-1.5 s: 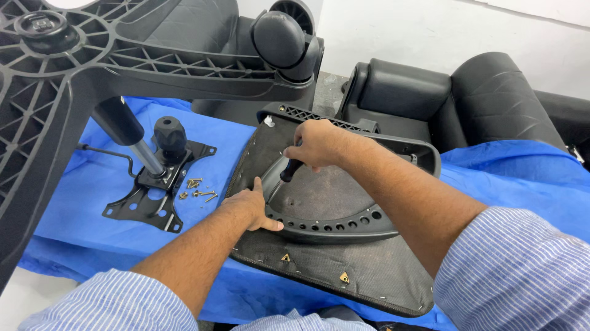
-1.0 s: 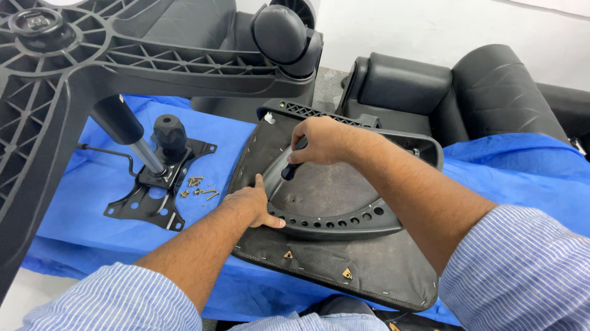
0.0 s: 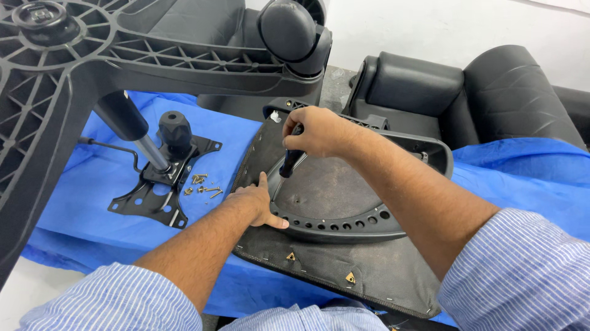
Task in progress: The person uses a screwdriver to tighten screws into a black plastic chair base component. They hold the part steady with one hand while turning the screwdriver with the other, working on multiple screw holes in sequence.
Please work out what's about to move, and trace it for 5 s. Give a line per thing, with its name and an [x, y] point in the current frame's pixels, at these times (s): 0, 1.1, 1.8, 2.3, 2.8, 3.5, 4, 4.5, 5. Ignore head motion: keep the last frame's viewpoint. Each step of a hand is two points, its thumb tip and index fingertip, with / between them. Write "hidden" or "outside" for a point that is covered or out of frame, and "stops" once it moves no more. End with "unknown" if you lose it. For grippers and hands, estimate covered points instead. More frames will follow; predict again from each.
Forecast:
black-handled screwdriver: [289, 165] [293, 165] [293, 169] [295, 168] [290, 174] [287, 173] [289, 173] [287, 169] [286, 177]
right hand: [290, 145]/[291, 140] [294, 155]/[298, 150] [296, 155]/[302, 151] [299, 144]/[309, 138] [294, 166]/[295, 159] [290, 169]/[291, 157] [288, 164]/[297, 155] [284, 153]/[295, 142] [289, 175]/[295, 163]

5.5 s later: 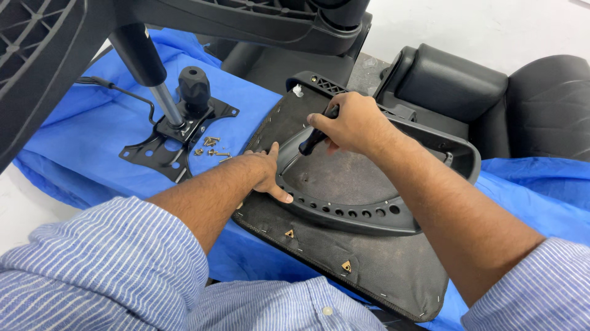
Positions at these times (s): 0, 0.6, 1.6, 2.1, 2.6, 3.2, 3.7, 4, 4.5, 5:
right hand: [314, 121]/[332, 126] [310, 115]/[322, 111] [338, 105]/[325, 108] [344, 101]/[323, 107] [341, 103]/[321, 109] [342, 94]/[327, 110] [335, 97]/[318, 104] [337, 100]/[327, 102] [348, 104]/[336, 104] [345, 109]/[326, 106]

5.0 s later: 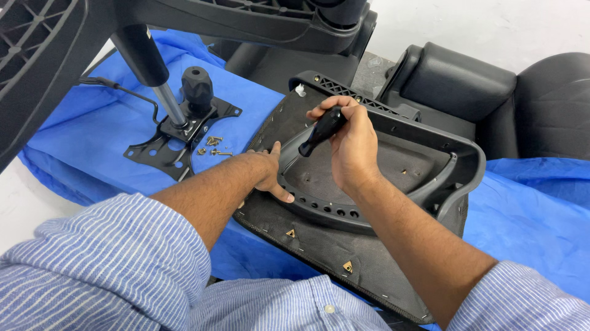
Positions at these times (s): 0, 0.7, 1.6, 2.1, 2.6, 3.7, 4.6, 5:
right hand: [346, 109]/[326, 105] [342, 104]/[325, 108] [331, 103]/[330, 136] [333, 127]/[340, 124] [323, 133]/[328, 119] [316, 116]/[324, 113] [326, 125]/[326, 109] [325, 128]/[320, 113]

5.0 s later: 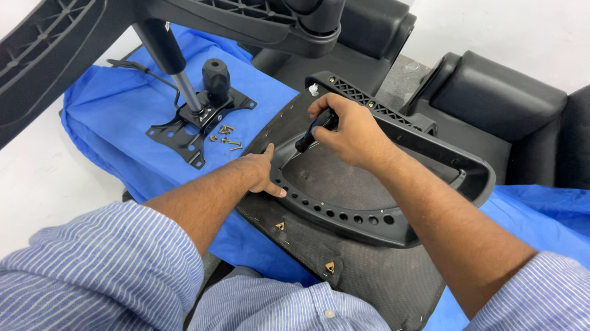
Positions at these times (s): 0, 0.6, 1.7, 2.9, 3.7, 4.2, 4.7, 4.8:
black-handled screwdriver: [307, 139] [316, 145] [315, 148] [307, 145] [310, 146] [308, 142] [309, 146] [311, 146]
right hand: [318, 133]/[315, 118] [352, 92]/[341, 119] [319, 131]/[325, 130] [318, 106]/[309, 105] [315, 125]/[317, 124] [314, 118]/[319, 120] [314, 113]/[323, 122] [317, 127]/[323, 127]

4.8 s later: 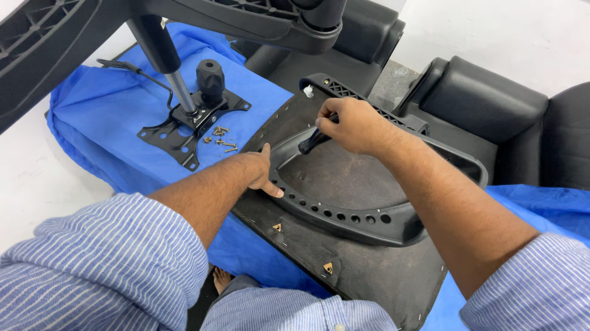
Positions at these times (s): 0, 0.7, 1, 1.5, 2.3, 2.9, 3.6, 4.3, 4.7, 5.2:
black-handled screwdriver: [312, 142] [309, 139] [312, 143] [305, 136] [301, 135] [303, 135] [304, 134] [304, 134] [306, 135] [314, 136]
right hand: [318, 123]/[323, 122] [313, 116]/[326, 117] [323, 136]/[322, 125] [315, 129]/[322, 110] [306, 114]/[322, 102] [314, 115]/[317, 96] [336, 90]/[315, 93] [338, 95]/[317, 94] [337, 95]/[323, 90] [327, 109]/[332, 98]

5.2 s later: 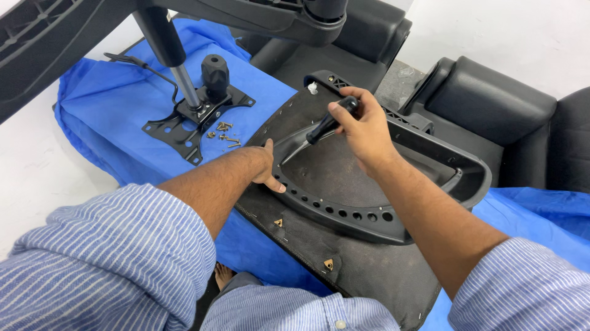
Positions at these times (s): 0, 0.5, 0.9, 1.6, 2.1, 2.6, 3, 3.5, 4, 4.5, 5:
black-handled screwdriver: [319, 131] [344, 158] [336, 174] [346, 180] [346, 180] [346, 180] [346, 180] [333, 176] [336, 155] [331, 137] [328, 148]
right hand: [332, 106]/[338, 94] [372, 144]/[376, 143] [358, 175]/[367, 168] [293, 171]/[290, 172] [286, 164]/[283, 169] [281, 166]/[285, 169] [283, 169]/[286, 169] [349, 194]/[354, 171] [352, 174]/[355, 165] [358, 133]/[367, 129] [353, 136]/[362, 125]

